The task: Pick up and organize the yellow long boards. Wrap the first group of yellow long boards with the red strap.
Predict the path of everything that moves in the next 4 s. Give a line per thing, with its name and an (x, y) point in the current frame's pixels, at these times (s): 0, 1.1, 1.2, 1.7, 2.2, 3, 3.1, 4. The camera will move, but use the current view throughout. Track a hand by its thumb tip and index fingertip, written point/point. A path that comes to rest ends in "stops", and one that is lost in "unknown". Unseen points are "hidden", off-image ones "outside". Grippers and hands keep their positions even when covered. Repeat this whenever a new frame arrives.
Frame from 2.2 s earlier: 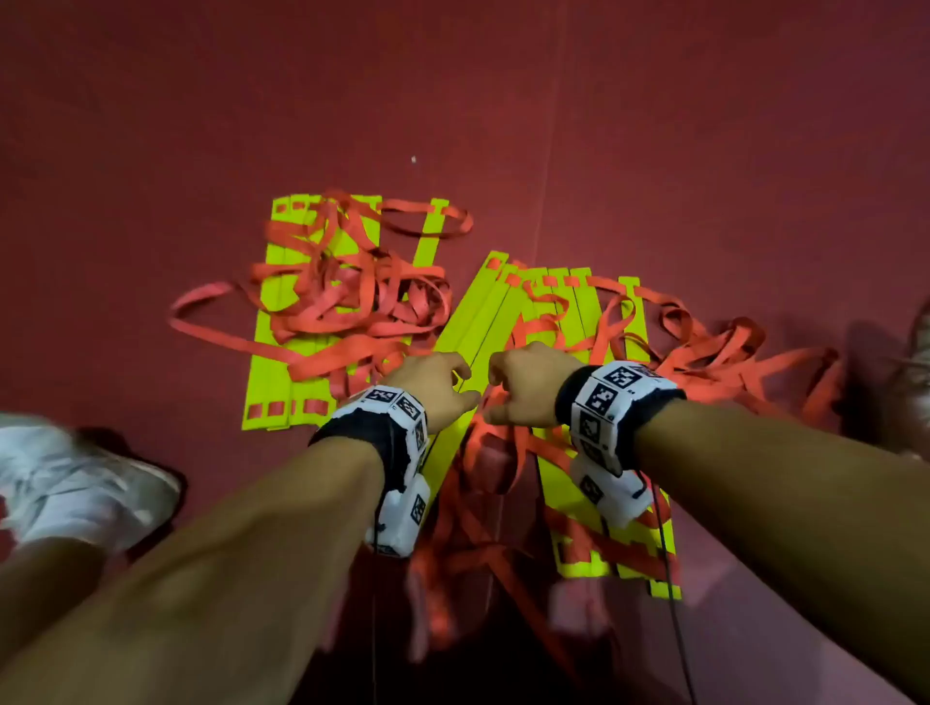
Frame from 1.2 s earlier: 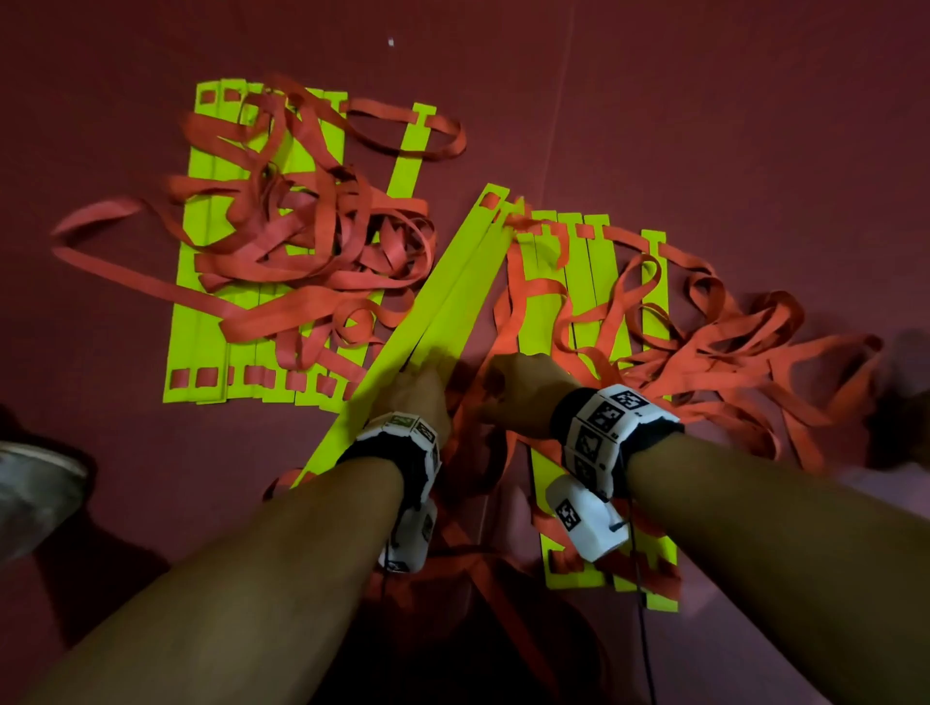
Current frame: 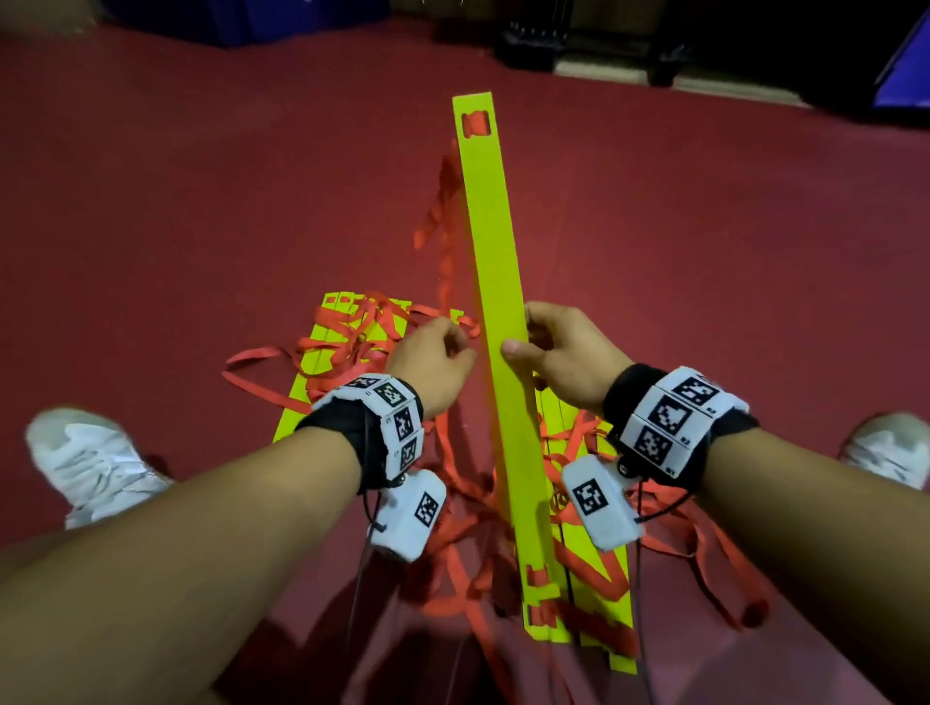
bundle of long yellow boards: (509, 363) (518, 273) (519, 276) (517, 288) (526, 288) (489, 332) (487, 332) (483, 339)
long red strap: (448, 436) (484, 112) (484, 116) (543, 235) (554, 265) (516, 295) (527, 290) (575, 302)
left hand: (472, 348)/(469, 345) (503, 267)/(520, 270) (501, 264)/(520, 272) (508, 286)/(526, 274) (548, 288)/(518, 270) (503, 330)/(496, 338) (503, 325)/(506, 329) (529, 286)/(489, 231)
right hand: (505, 343)/(506, 345) (515, 287)/(514, 287) (513, 289)/(513, 285) (509, 305)/(518, 273) (522, 334)/(526, 332) (510, 248)/(520, 213) (515, 235)/(508, 225) (536, 227)/(541, 237)

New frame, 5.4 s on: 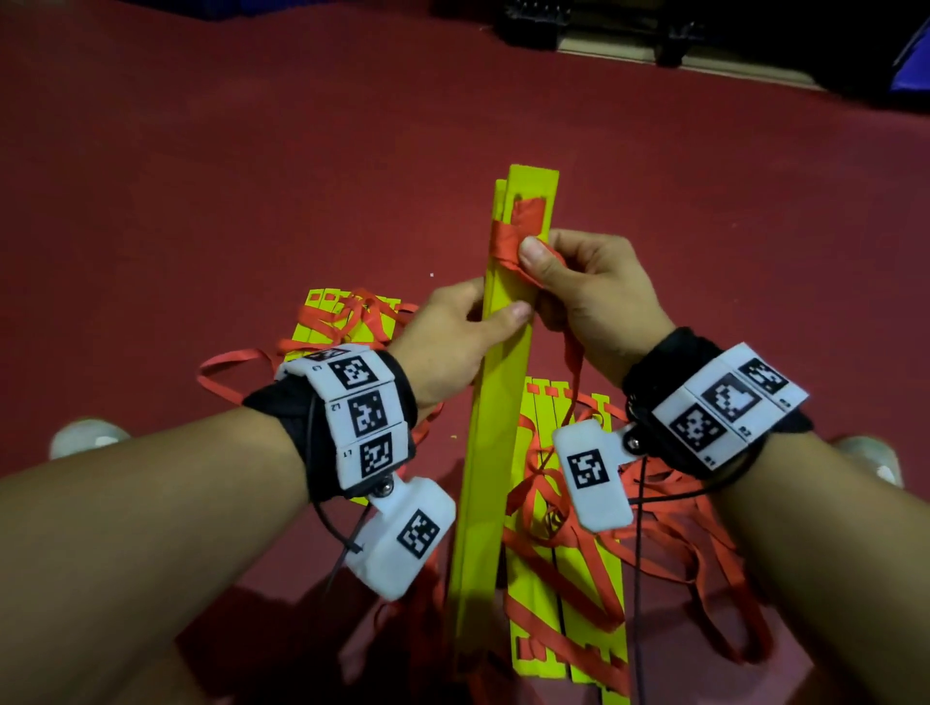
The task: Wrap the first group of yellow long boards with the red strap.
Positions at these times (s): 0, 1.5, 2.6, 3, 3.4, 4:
bundle of long yellow boards: (500, 400) (477, 391) (500, 415) (496, 406) (489, 421) (490, 422)
long red strap: (570, 342) (547, 332) (587, 376) (574, 374) (585, 381) (560, 373)
left hand: (519, 308)/(533, 312) (502, 241)/(517, 285) (541, 335)/(542, 318) (504, 314)/(527, 329) (572, 346)/(538, 309) (538, 343)/(520, 280)
right hand: (519, 245)/(521, 278) (520, 293)/(520, 304) (515, 283)/(513, 277) (519, 285)/(512, 303) (516, 287)/(547, 318) (511, 302)/(510, 266)

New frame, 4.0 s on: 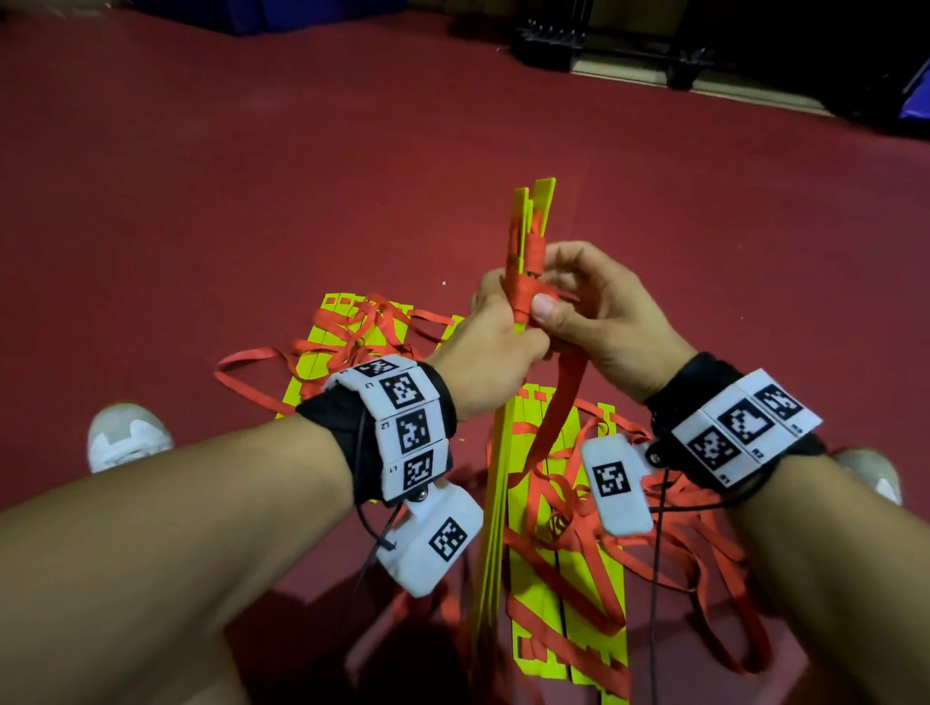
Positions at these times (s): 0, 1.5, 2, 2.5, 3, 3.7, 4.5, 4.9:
bundle of long yellow boards: (504, 414) (549, 337) (514, 295) (529, 311) (537, 331) (517, 321) (559, 315) (541, 315)
long red strap: (571, 371) (685, 269) (600, 262) (598, 278) (624, 290) (607, 285) (613, 288) (622, 290)
left hand: (551, 341)/(535, 284) (580, 125)/(626, 90) (515, 148)/(512, 103) (552, 184)/(578, 175) (559, 190)/(599, 186) (542, 175)/(556, 211) (540, 181)/(580, 227) (542, 216)/(560, 230)
right hand: (528, 303)/(527, 270) (636, 102)/(627, 61) (549, 130)/(567, 107) (553, 165)/(597, 176) (572, 188)/(585, 182) (568, 196)/(564, 201) (564, 188)/(570, 186) (563, 195)/(561, 204)

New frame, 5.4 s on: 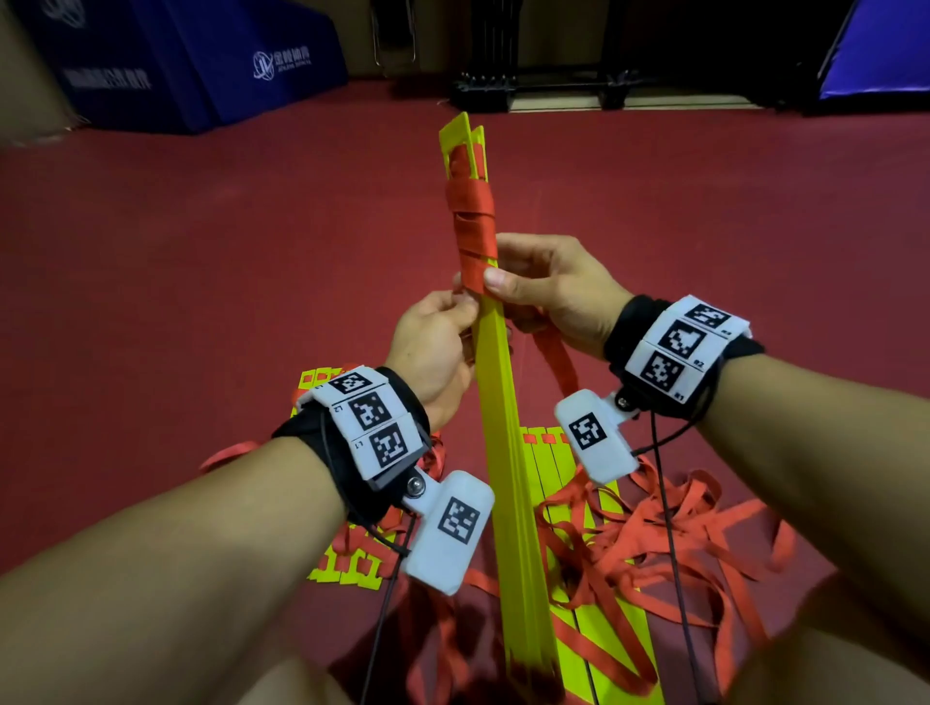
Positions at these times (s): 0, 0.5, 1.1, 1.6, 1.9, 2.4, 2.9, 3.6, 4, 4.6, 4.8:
bundle of long yellow boards: (497, 392) (513, 393) (488, 409) (472, 379) (474, 381) (505, 381) (484, 384) (481, 353) (506, 375) (479, 379) (471, 366)
long red strap: (555, 353) (561, 363) (577, 360) (548, 354) (541, 356) (560, 356) (552, 359) (558, 355) (564, 354) (548, 353) (546, 354)
left hand: (471, 300)/(482, 301) (505, 320)/(518, 310) (478, 324)/(491, 305) (459, 315)/(466, 300) (465, 307)/(479, 295) (494, 307)/(523, 318) (471, 308)/(481, 300) (480, 296)/(504, 283) (473, 282)/(513, 297) (469, 300)/(493, 296) (465, 292)/(487, 286)
right hand: (480, 276)/(466, 266) (482, 282)/(492, 266) (509, 299)/(496, 292) (492, 292)/(470, 251) (482, 281)/(477, 250) (485, 277)/(500, 261) (493, 294)/(480, 271) (485, 285)/(483, 256) (485, 278)/(500, 263) (490, 292)/(483, 279) (485, 283)/(489, 288)

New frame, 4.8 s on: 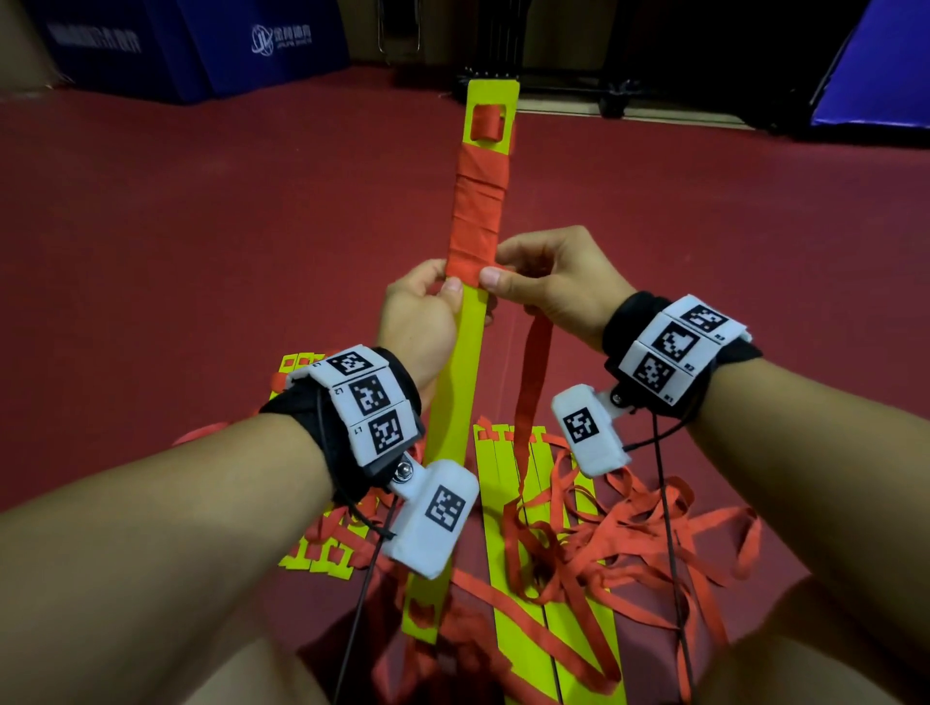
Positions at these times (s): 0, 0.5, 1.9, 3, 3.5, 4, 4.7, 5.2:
bundle of long yellow boards: (461, 356) (470, 352) (454, 332) (472, 329) (493, 361) (477, 346) (475, 333) (477, 355)
left hand: (459, 281)/(482, 276) (460, 278)/(452, 268) (439, 260)/(461, 246) (483, 274)/(511, 268) (502, 339)/(512, 304) (468, 328)/(495, 302) (504, 331)/(498, 315) (490, 327)/(503, 314)
right hand: (480, 273)/(484, 279) (476, 261)/(471, 250) (491, 254)/(476, 262) (479, 249)/(495, 265) (490, 244)/(510, 268) (510, 278)/(493, 272) (505, 281)/(487, 242) (476, 286)/(479, 260)

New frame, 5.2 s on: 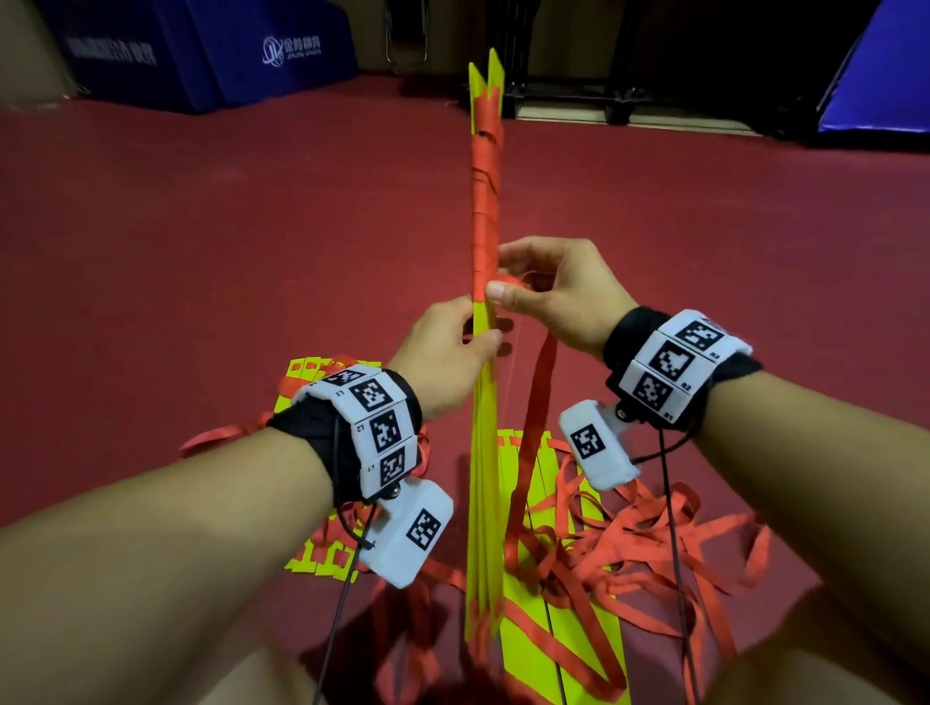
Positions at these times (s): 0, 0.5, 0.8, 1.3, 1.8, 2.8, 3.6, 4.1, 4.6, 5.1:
bundle of long yellow boards: (484, 356) (481, 310) (478, 321) (487, 264) (472, 267) (464, 309) (465, 309) (473, 343) (451, 341) (461, 336)
long red strap: (546, 356) (547, 353) (571, 357) (551, 343) (568, 355) (554, 355) (545, 353) (559, 365) (541, 364) (536, 367)
left hand: (496, 329)/(510, 316) (491, 311)/(499, 292) (472, 309)/(477, 294) (481, 296)/(475, 279) (478, 291)/(479, 293) (502, 262)/(469, 257) (475, 259)/(496, 270) (463, 275)/(474, 274) (461, 252)/(467, 269) (459, 247)/(480, 281)
right hand: (483, 289)/(487, 263) (492, 288)/(481, 254) (489, 281)/(485, 256) (496, 257)/(496, 231) (484, 262)/(486, 250) (482, 256)/(488, 269) (479, 268)/(489, 282) (475, 261)/(498, 299) (471, 280)/(484, 308) (478, 283)/(493, 302)

